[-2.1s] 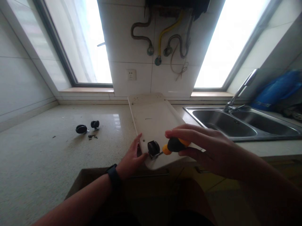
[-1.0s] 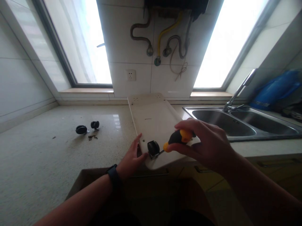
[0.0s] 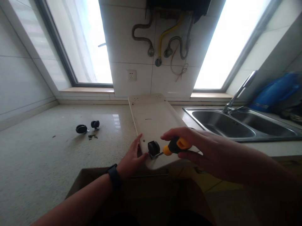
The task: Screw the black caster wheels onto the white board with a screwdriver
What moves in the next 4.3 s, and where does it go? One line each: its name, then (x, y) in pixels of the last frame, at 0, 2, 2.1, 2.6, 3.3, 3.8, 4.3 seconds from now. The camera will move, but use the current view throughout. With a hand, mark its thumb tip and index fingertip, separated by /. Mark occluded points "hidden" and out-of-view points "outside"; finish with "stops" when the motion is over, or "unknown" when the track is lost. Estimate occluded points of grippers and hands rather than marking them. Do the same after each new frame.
yellow and black screwdriver: (173, 147) (163, 141) (162, 140) (165, 142) (173, 144) (169, 144) (165, 140)
right hand: (178, 150)/(167, 137) (161, 146)/(160, 133) (161, 145)/(160, 131) (164, 146)/(163, 131) (167, 142)/(173, 133) (169, 142)/(172, 136) (163, 136)/(168, 133)

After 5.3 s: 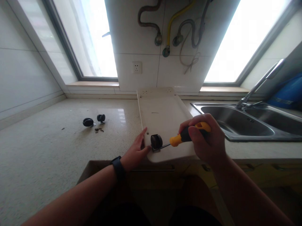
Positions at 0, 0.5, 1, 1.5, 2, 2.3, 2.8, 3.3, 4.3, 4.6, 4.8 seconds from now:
yellow and black screwdriver: (183, 137) (186, 136) (192, 142) (185, 145) (186, 146) (186, 147) (187, 148) (185, 146) (181, 135) stops
left hand: (151, 147)/(146, 128) (152, 146)/(146, 128) (151, 147)/(146, 128) (152, 147)/(146, 128) (119, 130)/(120, 128) (98, 131)/(98, 132) (98, 132)/(97, 133) (123, 131)/(125, 129) (148, 143)/(147, 147) stops
right hand: (188, 127)/(191, 126) (192, 129)/(194, 127) (209, 123)/(206, 125) (190, 124)/(187, 127) (189, 125)/(187, 128) (190, 126)/(187, 128) (190, 126)/(187, 129) (191, 125)/(188, 128) (198, 124)/(196, 126) (199, 126)/(198, 127) (200, 128)/(200, 128)

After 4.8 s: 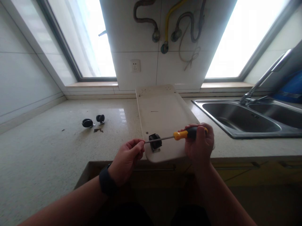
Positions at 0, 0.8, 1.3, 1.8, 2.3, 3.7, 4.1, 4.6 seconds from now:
yellow and black screwdriver: (182, 135) (182, 136) (183, 137) (185, 138) (188, 139) (158, 127) (166, 134) (164, 137)
small screw: (143, 143) (145, 146) (146, 148) (148, 149) (151, 150) hidden hidden hidden
left hand: (145, 142)/(144, 144) (147, 148)/(144, 151) (150, 157)/(147, 149) (151, 159)/(150, 149) (150, 159)/(151, 149) (165, 149)/(158, 140) (168, 155)/(166, 140) (163, 151)/(165, 142)

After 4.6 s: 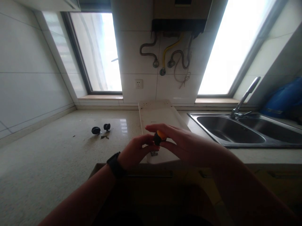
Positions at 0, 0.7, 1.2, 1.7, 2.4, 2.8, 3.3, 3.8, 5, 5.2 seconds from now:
yellow and black screwdriver: (159, 137) (156, 139) (161, 134) (155, 136) (156, 136) (158, 134) (158, 136) (160, 135) (156, 130) (159, 124)
left hand: (159, 148)/(161, 143) (159, 150)/(160, 146) (162, 151)/(156, 143) (159, 148)/(159, 144) (160, 149)/(156, 142) (161, 150)/(157, 141) (159, 148)/(161, 144) (159, 146)/(158, 144) (151, 145)/(147, 160) (151, 143)/(148, 158)
right hand: (162, 143)/(148, 127) (160, 147)/(143, 130) (148, 141)/(166, 134) (159, 137)/(145, 126) (157, 142)/(147, 129) (152, 140)/(160, 129) (156, 144)/(151, 131) (153, 140)/(157, 132) (157, 128)/(149, 116) (153, 122)/(157, 113)

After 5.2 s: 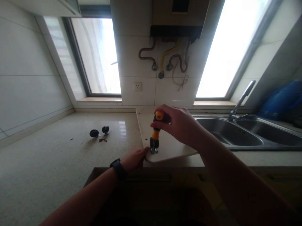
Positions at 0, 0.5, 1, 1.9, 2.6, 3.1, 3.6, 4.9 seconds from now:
yellow and black screwdriver: (157, 128) (157, 139) (162, 139) (155, 124) (153, 120) (153, 121) (155, 137) (145, 137)
black caster wheel: (154, 144) (155, 152) (155, 150) (155, 142) (154, 139) (154, 140) (153, 151) (146, 148)
left hand: (149, 147)/(147, 162) (151, 151)/(146, 166) (151, 151)/(147, 165) (149, 145)/(147, 159) (147, 144)/(144, 158) (147, 144)/(144, 158) (149, 150)/(144, 162) (150, 147)/(148, 143)
right hand: (151, 126)/(155, 117) (150, 135)/(153, 130) (153, 138)/(165, 133) (148, 125)/(152, 112) (149, 118)/(149, 108) (148, 114)/(147, 106) (155, 138)/(153, 128) (146, 139)/(132, 132)

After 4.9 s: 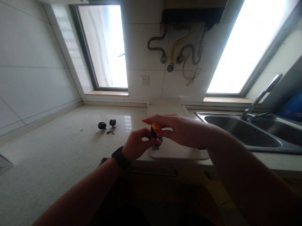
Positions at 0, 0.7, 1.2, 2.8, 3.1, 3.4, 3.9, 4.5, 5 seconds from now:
yellow and black screwdriver: (156, 131) (156, 130) (155, 131) (148, 130) (149, 130) (152, 128) (194, 159) (196, 170) (200, 163)
white board: (173, 127) (173, 127) (173, 127) (175, 130) (177, 130) (177, 130) (177, 131) (181, 132) (180, 131)
black caster wheel: (158, 142) (158, 142) (158, 142) (152, 143) (153, 143) (156, 143) (157, 142) (161, 140) (163, 135)
left hand: (160, 142)/(157, 138) (162, 143)/(158, 136) (160, 143)/(159, 140) (151, 146)/(152, 138) (151, 163)/(154, 143) (153, 162)/(156, 138) (154, 163)/(158, 138) (160, 163)/(162, 139) (160, 159)/(163, 137)
right hand: (158, 133)/(144, 125) (153, 132)/(151, 123) (156, 134)/(147, 127) (147, 134)/(143, 126) (147, 135)/(144, 127) (151, 131)/(145, 119) (184, 158)/(183, 150) (197, 169)/(189, 158) (195, 160)/(192, 152)

